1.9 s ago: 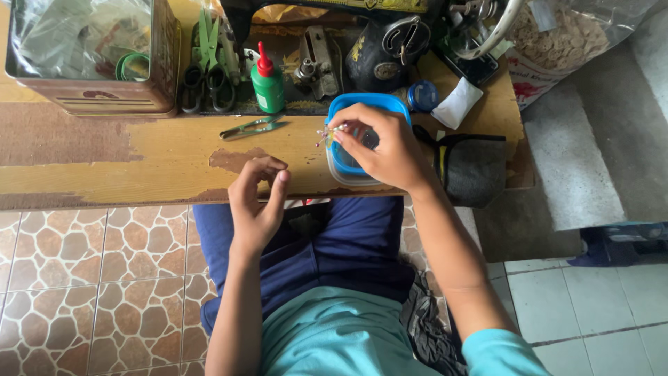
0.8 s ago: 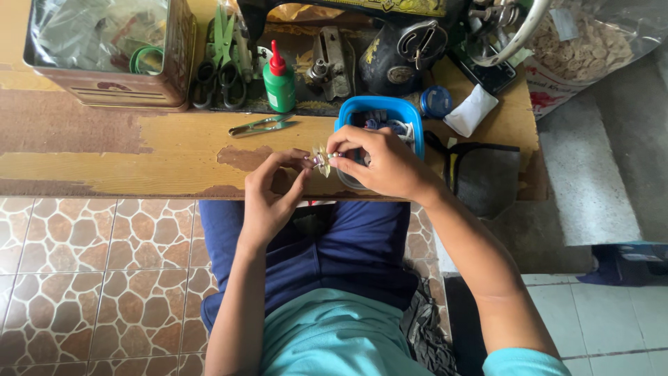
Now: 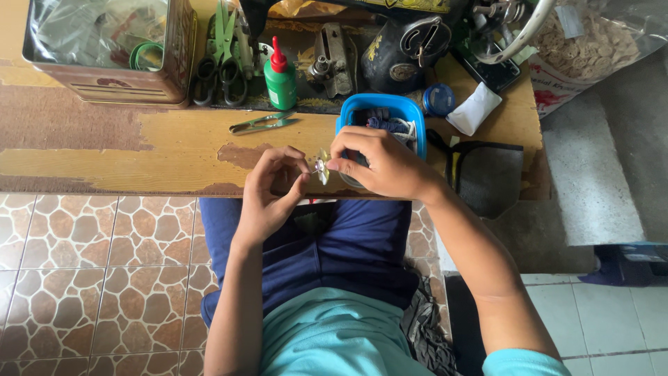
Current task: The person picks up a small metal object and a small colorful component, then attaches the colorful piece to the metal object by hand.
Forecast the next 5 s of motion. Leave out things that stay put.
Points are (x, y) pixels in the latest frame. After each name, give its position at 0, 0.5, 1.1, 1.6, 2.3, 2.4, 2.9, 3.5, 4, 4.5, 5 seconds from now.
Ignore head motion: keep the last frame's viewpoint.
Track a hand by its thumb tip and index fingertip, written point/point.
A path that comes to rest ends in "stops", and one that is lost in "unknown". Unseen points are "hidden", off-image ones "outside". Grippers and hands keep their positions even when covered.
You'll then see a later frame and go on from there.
cluster of colorful bead-headed pins: (320, 166) (326, 161) (337, 157) (325, 161) (324, 161) (324, 162) (326, 162) (328, 166) (328, 165) (328, 166) (332, 176)
left hand: (309, 178)/(302, 159) (304, 176)/(299, 161) (317, 177)/(312, 160) (317, 174)/(314, 169) (308, 165)/(305, 166) (310, 167)/(304, 167) (310, 170)/(305, 169) (316, 176)/(311, 161) (316, 180)/(311, 164) (322, 178)/(315, 155) (319, 184)/(321, 170)
right hand: (328, 167)/(338, 161) (336, 153)/(341, 155) (338, 145)/(348, 152) (335, 158)/(335, 153) (334, 156)/(335, 154) (334, 156)/(337, 155) (337, 153)/(348, 157) (338, 155)/(346, 158) (338, 157)/(335, 152) (336, 160)/(333, 155) (337, 168)/(332, 162)

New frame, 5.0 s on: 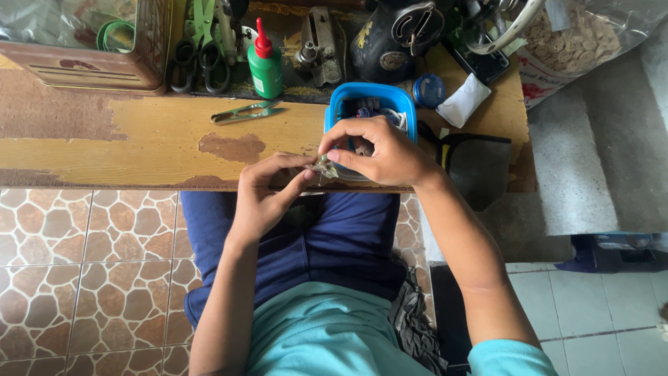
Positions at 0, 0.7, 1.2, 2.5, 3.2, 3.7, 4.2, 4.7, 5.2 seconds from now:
cluster of colorful bead-headed pins: (324, 166) (328, 166) (327, 164) (322, 166) (321, 158) (317, 158) (308, 163) (302, 168) (305, 173)
left hand: (310, 175)/(312, 160) (315, 174)/(313, 168) (314, 171)/(313, 167) (305, 170)/(305, 157) (301, 166)/(298, 145) (298, 165)/(298, 149) (293, 159)/(288, 150) (289, 154)/(284, 148) (294, 155)/(289, 150)
right hand: (330, 158)/(324, 152) (328, 159)/(326, 152) (329, 159)/(327, 152) (331, 158)/(330, 146) (334, 154)/(333, 143) (335, 151)/(337, 144) (330, 169)/(329, 159) (324, 177)/(325, 162) (321, 180)/(321, 161)

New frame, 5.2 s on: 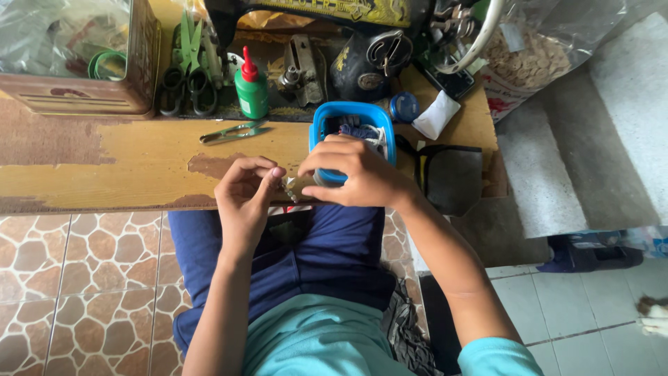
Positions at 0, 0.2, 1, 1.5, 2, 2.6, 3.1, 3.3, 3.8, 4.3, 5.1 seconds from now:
cluster of colorful bead-headed pins: (291, 188) (289, 184) (295, 180) (304, 165) (306, 162) (304, 165) (304, 163) (304, 164) (301, 168) stops
left hand: (280, 171)/(275, 166) (277, 169)/(272, 163) (286, 167)/(281, 161) (295, 177)/(289, 167) (299, 181)/(296, 159) (299, 179)/(284, 152) (299, 175)/(294, 159) (300, 178)/(291, 158) (301, 180)/(291, 162) (299, 181)/(289, 165) (298, 180)/(293, 170)
right hand: (307, 194)/(306, 176) (309, 207)/(307, 182) (305, 184)/(306, 175) (314, 158)/(323, 164) (315, 154)/(326, 168) (311, 159)/(326, 168) (310, 159)/(324, 167) (310, 160)/(325, 168) (308, 162)/(320, 170) (307, 159)/(320, 166) (310, 160)/(326, 170)

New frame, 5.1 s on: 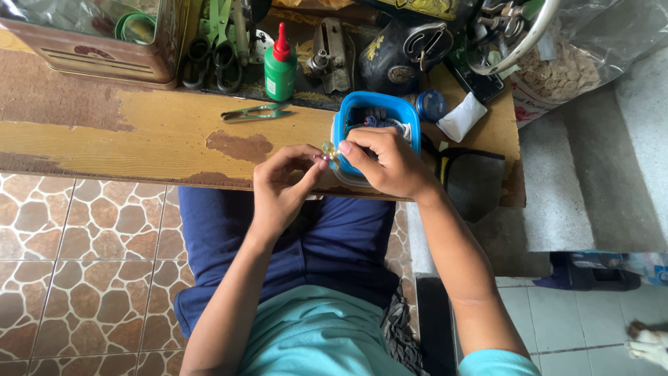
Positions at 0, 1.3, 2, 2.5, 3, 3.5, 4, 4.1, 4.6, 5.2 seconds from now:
left hand: (323, 166)/(319, 155) (326, 167)/(325, 160) (335, 173)/(320, 147) (331, 169)/(319, 148) (331, 173)/(326, 149) stops
right hand: (342, 147)/(354, 159) (344, 147)/(359, 167) (348, 142)/(359, 163) (343, 145)/(356, 165) (345, 146)/(357, 164) (346, 151)/(359, 166) (342, 157)/(344, 157) (341, 159)/(343, 155) (337, 170)/(346, 165) (339, 166)/(347, 164)

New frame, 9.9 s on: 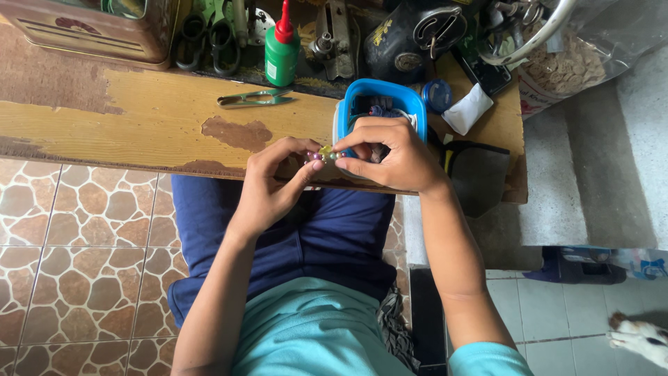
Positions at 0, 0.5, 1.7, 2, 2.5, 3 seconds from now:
left hand: (321, 164)/(317, 153) (316, 164)/(316, 151) (304, 157)/(309, 133) (316, 176)/(320, 151) (327, 179)/(316, 163) (315, 166)/(310, 150)
right hand: (338, 166)/(339, 152) (339, 159)/(341, 153) (341, 159)/(339, 149) (348, 159)/(347, 148) (344, 163)/(342, 155) (341, 153)/(331, 140)

